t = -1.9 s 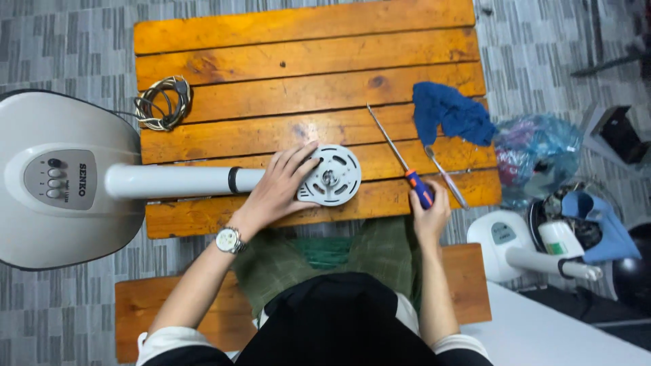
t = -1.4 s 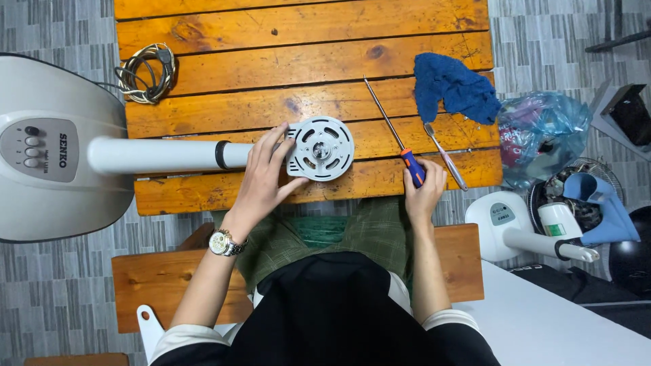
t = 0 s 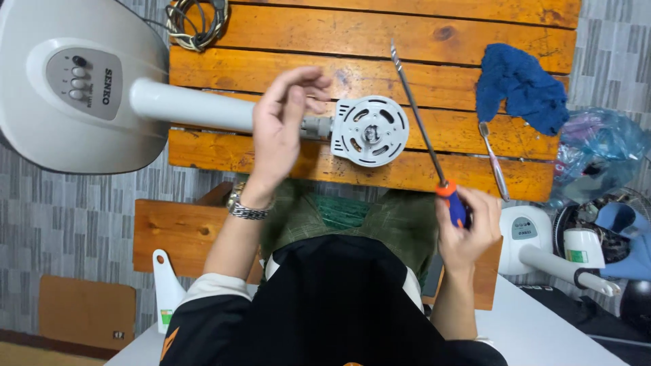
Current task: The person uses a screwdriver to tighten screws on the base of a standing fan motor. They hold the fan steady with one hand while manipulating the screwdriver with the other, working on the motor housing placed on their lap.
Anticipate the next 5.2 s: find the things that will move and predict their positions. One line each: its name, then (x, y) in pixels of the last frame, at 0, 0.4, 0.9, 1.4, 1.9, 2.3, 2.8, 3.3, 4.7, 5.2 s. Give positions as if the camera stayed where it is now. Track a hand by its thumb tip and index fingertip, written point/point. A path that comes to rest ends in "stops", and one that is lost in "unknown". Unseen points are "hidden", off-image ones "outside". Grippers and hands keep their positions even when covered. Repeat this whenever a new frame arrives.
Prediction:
screwdriver with blue and orange handle: (444, 185) (407, 201) (402, 205) (407, 208) (405, 210) (401, 212) (410, 218) (463, 204) (467, 161) (391, 60)
left hand: (299, 88)/(321, 73) (297, 110)/(328, 94) (298, 107)/(316, 104) (297, 116)/(310, 119) (293, 117)/(313, 116) (288, 120)/(302, 116) (321, 120)/(334, 100) (372, 173)/(374, 123) (346, 165)/(333, 93) (335, 148)/(327, 118)
right hand: (438, 197)/(456, 188) (409, 218)/(425, 209) (405, 222)/(421, 212) (414, 219)/(430, 219) (408, 225)/(427, 221) (404, 226)/(423, 222) (410, 238)/(436, 225) (452, 235)/(464, 232) (460, 203)/(475, 190) (388, 88)/(394, 72)

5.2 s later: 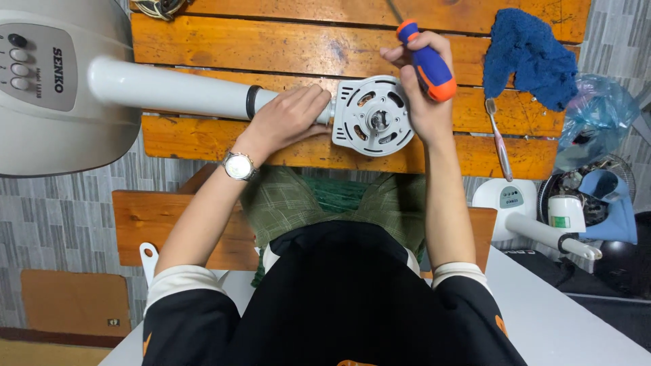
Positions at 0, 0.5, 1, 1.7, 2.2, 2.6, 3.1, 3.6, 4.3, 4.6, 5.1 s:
screwdriver with blue and orange handle: (409, 35) (393, 55) stops
white standing fan with exposed motor: (163, 88) (160, 86) (163, 83) (165, 84) (163, 76) (166, 69) (167, 67) (169, 69) (173, 68) (172, 65) (171, 61)
left hand: (335, 134)/(325, 101) (322, 129)/(318, 105) (319, 124)/(321, 103) (324, 123)/(345, 85) (319, 115)/(355, 97) (322, 119)/(357, 88) (347, 124)/(351, 58) (349, 121)/(365, 81) (357, 130)/(374, 112) (358, 109)/(375, 105) (355, 109)/(370, 103)
right hand: (404, 70)/(410, 49) (397, 81)/(403, 67) (392, 87)/(397, 71) (383, 93)/(390, 78) (381, 89)/(388, 77) (379, 83)/(388, 72) (375, 85)/(384, 75) stops

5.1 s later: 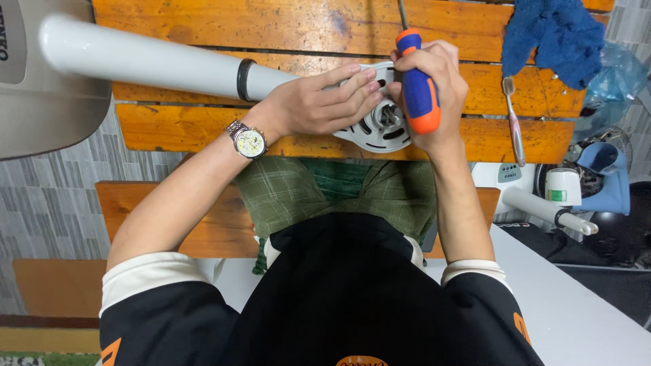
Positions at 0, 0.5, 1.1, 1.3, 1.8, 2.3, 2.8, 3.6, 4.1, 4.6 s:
screwdriver with blue and orange handle: (409, 42) (414, 40) (411, 41) (411, 41) (415, 38) (414, 43) (411, 51) (402, 62) (406, 70) (406, 96)
white standing fan with exposed motor: (136, 59) (137, 58) (136, 48) (133, 54) (130, 71) (130, 80) (140, 86) (174, 98) (184, 104) (207, 106)
left hand: (364, 102)/(381, 94) (363, 100)/(378, 94) (342, 86)/(376, 70) (349, 87)/(375, 62) (315, 132)/(294, 99) (337, 60)/(342, 46) (329, 83)/(343, 58) (345, 70)/(354, 67) (344, 75)/(356, 72) (362, 67)/(359, 59)
right hand: (388, 81)/(400, 66) (393, 81)/(403, 66) (391, 83)/(403, 67) (391, 79)/(401, 65) (394, 71)/(405, 63) (394, 77)/(404, 68) (387, 84)/(397, 74) (382, 86)/(393, 78) (385, 92)/(395, 80) (382, 94)/(394, 84)

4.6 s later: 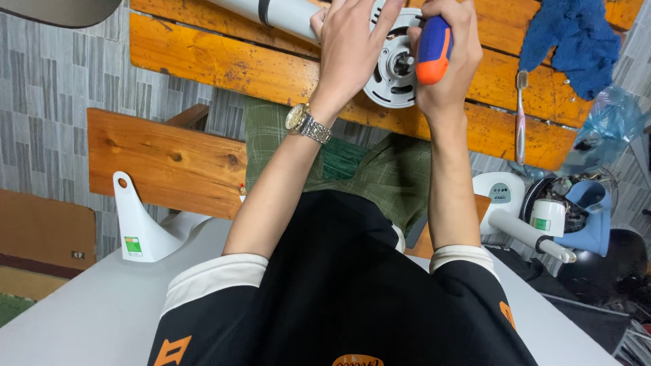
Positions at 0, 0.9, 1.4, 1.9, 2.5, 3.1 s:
screwdriver with blue and orange handle: (435, 28) (439, 30) (630, 26) (602, 182) (500, 132) (442, 118)
white standing fan with exposed motor: (232, 3) (234, 5) (235, 9) (237, 13) (239, 12) outside
left hand: (395, 1)/(391, 0) (387, 10)/(386, 5) (387, 11)/(387, 1) (384, 10)/(383, 2) (390, 15)/(391, 2) (395, 11)/(391, 15)
right hand: (412, 22)/(425, 14) (413, 23)/(430, 14) (636, 94)/(591, 64) (649, 190)/(605, 176) (519, 171)/(534, 127) (415, 177)/(446, 111)

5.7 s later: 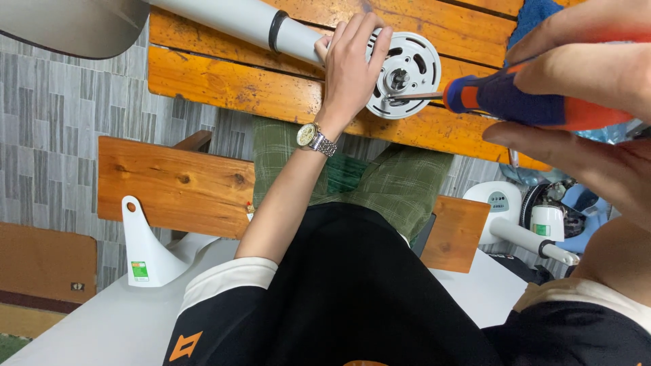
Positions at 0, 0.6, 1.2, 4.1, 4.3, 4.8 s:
screwdriver with blue and orange handle: hidden (505, 95) (643, 64) (485, 118) stops

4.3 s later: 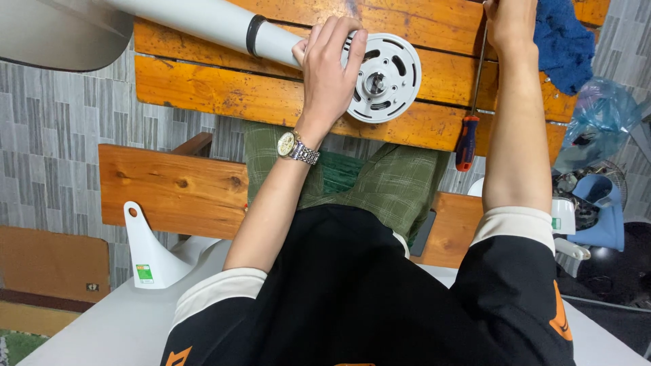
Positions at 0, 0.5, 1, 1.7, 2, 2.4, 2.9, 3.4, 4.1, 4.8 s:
white standing fan with exposed motor: (170, 9) (170, 4) (174, 7) (167, 3) (166, 3) (168, 4) (192, 18) (189, 24) (189, 24) (228, 48)

